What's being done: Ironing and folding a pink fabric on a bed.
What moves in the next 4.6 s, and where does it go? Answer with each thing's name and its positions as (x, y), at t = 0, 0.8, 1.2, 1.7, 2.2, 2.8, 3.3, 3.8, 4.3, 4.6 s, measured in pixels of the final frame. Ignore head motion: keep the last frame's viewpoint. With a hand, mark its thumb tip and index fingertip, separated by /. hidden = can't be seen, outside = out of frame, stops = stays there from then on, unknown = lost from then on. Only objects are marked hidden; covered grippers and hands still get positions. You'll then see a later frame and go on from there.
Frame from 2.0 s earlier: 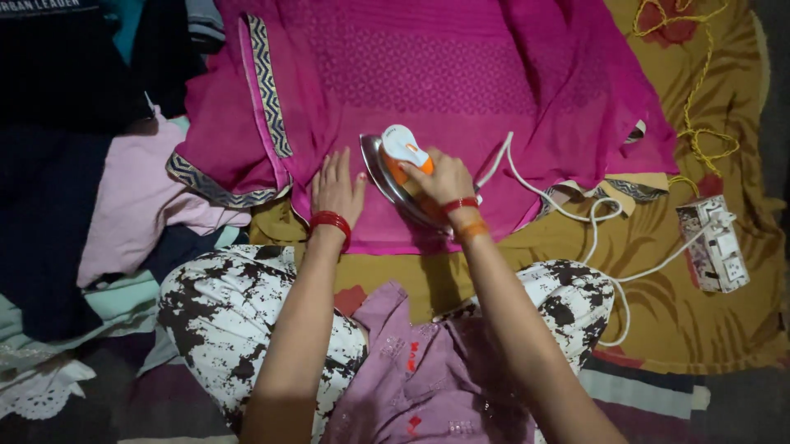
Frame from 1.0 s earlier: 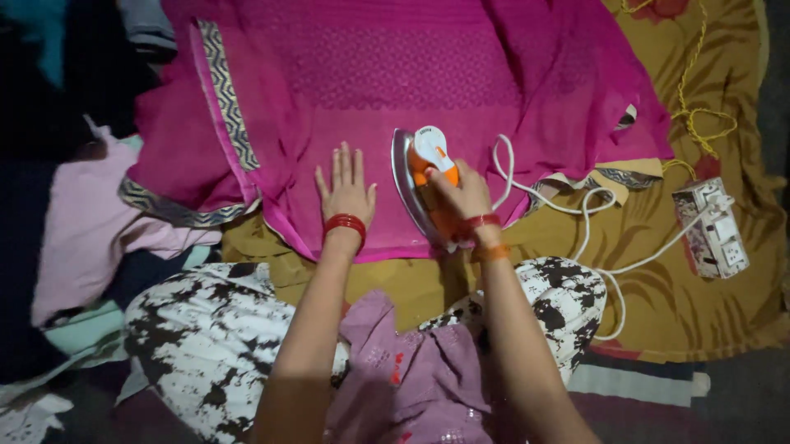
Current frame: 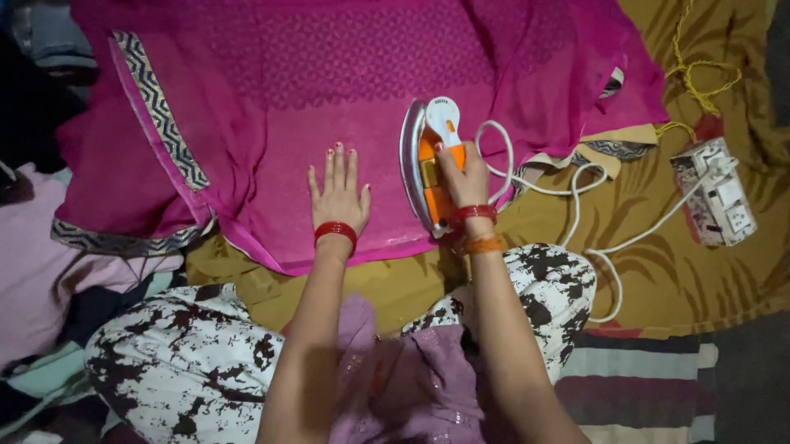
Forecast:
orange and white electric iron: (434, 165) (459, 126) (459, 45) (436, 84) (418, 28) (385, 80) (365, 14) (357, 58) (341, 1) (362, 26)
left hand: (367, 187)/(351, 150) (348, 112)/(325, 77) (349, 106)/(326, 69) (350, 107)/(327, 70) (351, 108)/(327, 71) (348, 111)/(325, 74) (348, 113)/(325, 76) stops
right hand: (441, 146)/(452, 151) (465, 102)/(477, 112) (468, 8)/(479, 19) (436, 63)/(450, 67) outside/(430, 4) (377, 64)/(392, 61) outside (350, 39)/(364, 33) outside outside

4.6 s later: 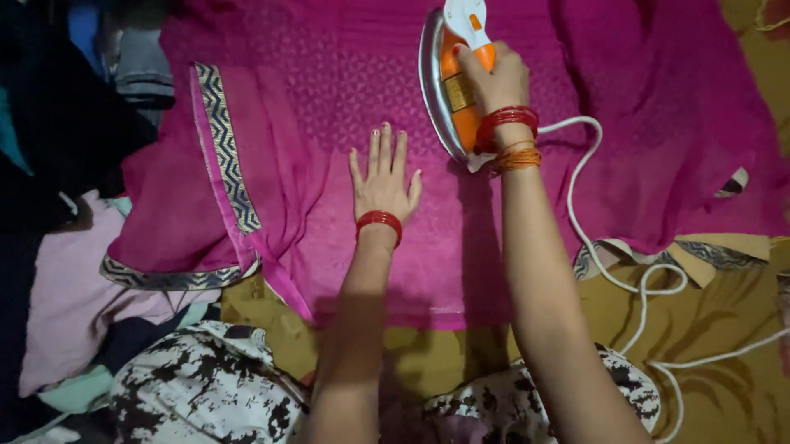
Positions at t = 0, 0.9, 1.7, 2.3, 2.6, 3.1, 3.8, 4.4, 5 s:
orange and white electric iron: (457, 86) (499, 87) (512, 108) (536, 88) (515, 119) (489, 150) (459, 205) (428, 137) (433, 211)
left hand: (418, 172)/(400, 132) (425, 170)/(407, 129) (419, 167)/(403, 128) (424, 168)/(407, 126) (422, 169)/(405, 129) (418, 169)/(400, 130) (403, 186)/(397, 149) (397, 195)/(389, 158) (387, 220)/(378, 182)
right hand: (461, 47)/(474, 57) (508, 46)/(522, 57) (522, 74)/(529, 80) (547, 48)/(557, 62) (523, 89)/(534, 96) (492, 135)/(503, 134) (457, 192)/(472, 177) (427, 112)/(442, 114) (433, 197)/(450, 195)

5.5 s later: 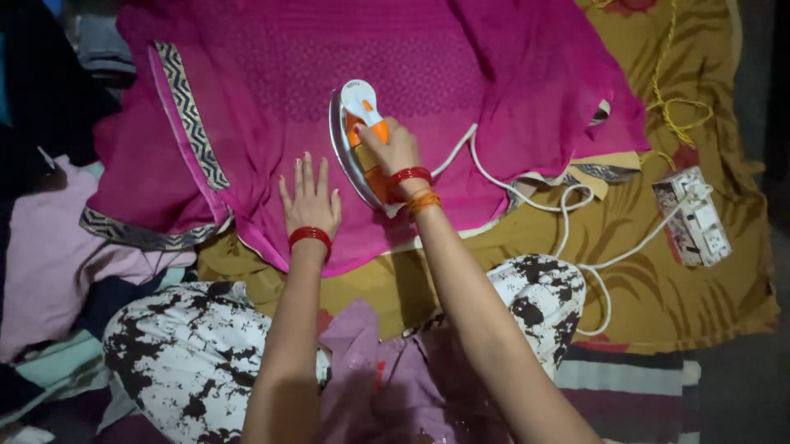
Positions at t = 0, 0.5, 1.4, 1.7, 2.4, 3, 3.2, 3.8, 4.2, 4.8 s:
orange and white electric iron: (365, 147) (376, 149) (710, 196) (734, 182) (703, 179) (632, 168) (616, 183) (657, 176) stops
pink fabric with patterned border: (364, 117) (364, 117) (364, 117) (364, 117) (364, 117) (364, 117) (364, 117) (364, 117) (386, 54) (385, 49)
left hand: (336, 192)/(321, 159) (343, 203)/(327, 166) (410, 180)/(403, 151) (563, 190)/(565, 146) (535, 183)/(552, 166) (481, 180)/(490, 136) (465, 180)/(472, 139) (431, 179)/(424, 159) (394, 176)/(386, 157) (375, 184)/(374, 174)
right hand: (359, 125)/(376, 127) (379, 145)/(389, 131) (650, 186)/(665, 186) (679, 197)/(692, 200) (646, 199)/(658, 205) (581, 181)/(597, 187) (568, 190)/(583, 195) (620, 211)/(659, 225) (458, 161)/(459, 155) (452, 169)/(452, 163)

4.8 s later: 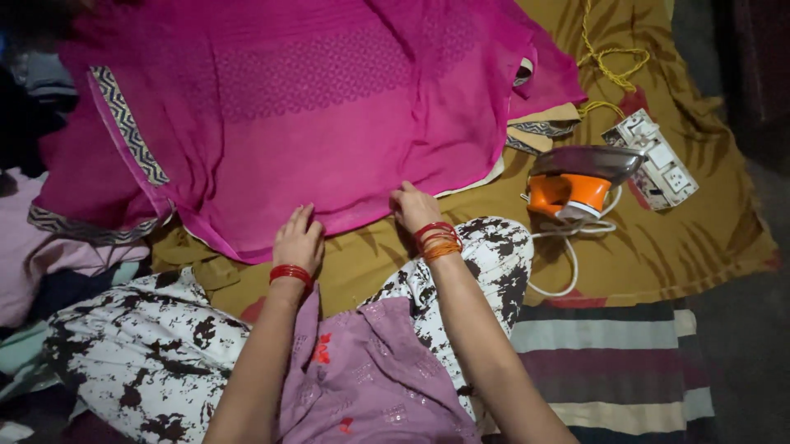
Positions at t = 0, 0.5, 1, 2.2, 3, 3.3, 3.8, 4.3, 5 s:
pink fabric with patterned border: (315, 113) (308, 110) (320, 108) (327, 105) (328, 97) (320, 105) (318, 80) outside (321, 73)
left hand: (321, 238)/(319, 228) (328, 240)/(321, 227) (376, 202)/(375, 181) (303, 210)/(306, 191) (194, 188)/(196, 168) (93, 213)/(98, 196) (68, 49)/(63, 20) unknown
right hand: (397, 209)/(396, 204) (389, 211)/(386, 202) (388, 205)/(390, 194) (401, 161)/(396, 151) (423, 165)/(410, 148) (482, 140)/(476, 124) (514, 32)/(514, 21) outside (536, 93)/(534, 82)

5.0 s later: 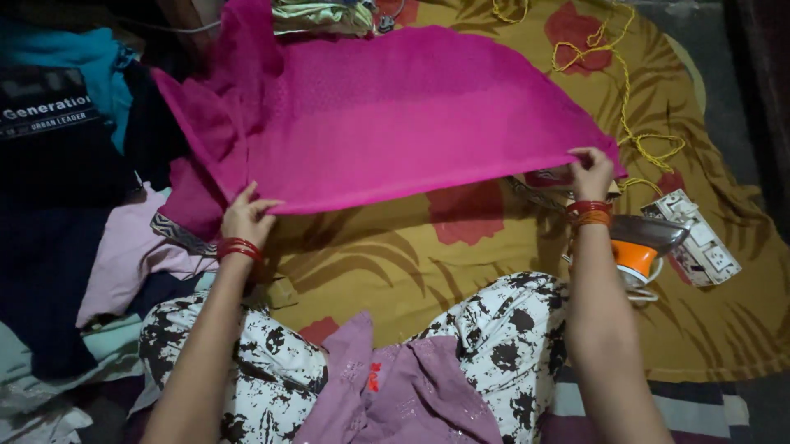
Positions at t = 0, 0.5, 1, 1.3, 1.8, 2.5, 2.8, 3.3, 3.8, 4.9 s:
pink fabric with patterned border: (389, 121) (394, 146) (395, 155) (386, 157) (387, 163) stops
left hand: (271, 217)/(276, 199) (287, 256)/(291, 251) (328, 242)/(332, 231) (364, 239)/(352, 214) (358, 212)/(348, 187) (354, 191)/(343, 164) (356, 196)/(346, 170) (354, 188)/(345, 162) (341, 111)/(333, 99) (346, 92)/(331, 74)
right hand: (574, 159)/(573, 149) (553, 208)/(554, 210) (495, 206)/(494, 204) (399, 229)/(407, 202) (382, 216)/(381, 188) (446, 147)/(462, 129) (347, 158)/(354, 132) (363, 92)/(379, 71) (371, 88)/(385, 69) (420, 97)/(433, 83)

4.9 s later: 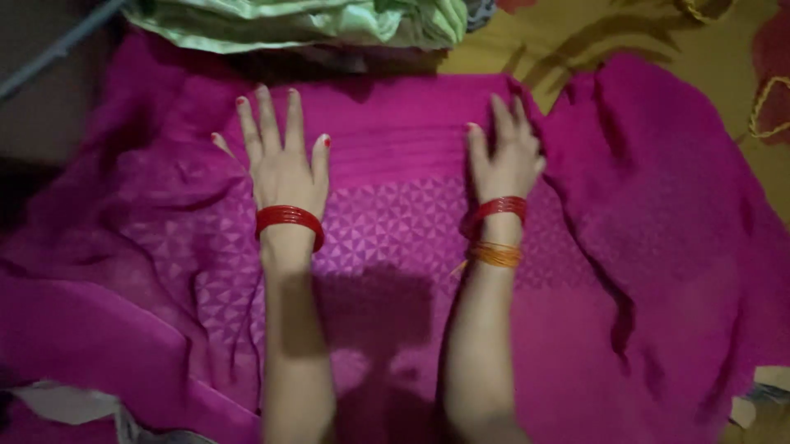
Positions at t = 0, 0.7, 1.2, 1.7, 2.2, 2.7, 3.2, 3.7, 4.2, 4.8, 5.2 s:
left hand: (325, 134)/(288, 90) (355, 151)/(332, 107) (405, 165)/(389, 117) (406, 163)/(384, 111) (383, 152)/(358, 106) (384, 153)/(361, 106) (381, 158)/(356, 112) (376, 161)/(351, 117) (360, 168)/(325, 125) (353, 330)/(322, 287) (342, 333)/(314, 292)
right hand: (468, 129)/(493, 99) (504, 134)/(522, 116) (453, 147)/(485, 104) (415, 162)/(430, 115) (474, 149)/(512, 114) (430, 163)/(463, 116) (526, 188)/(565, 151) (477, 258)/(512, 207) (488, 248)/(524, 204) (504, 245)/(541, 202) (417, 348)/(440, 295)

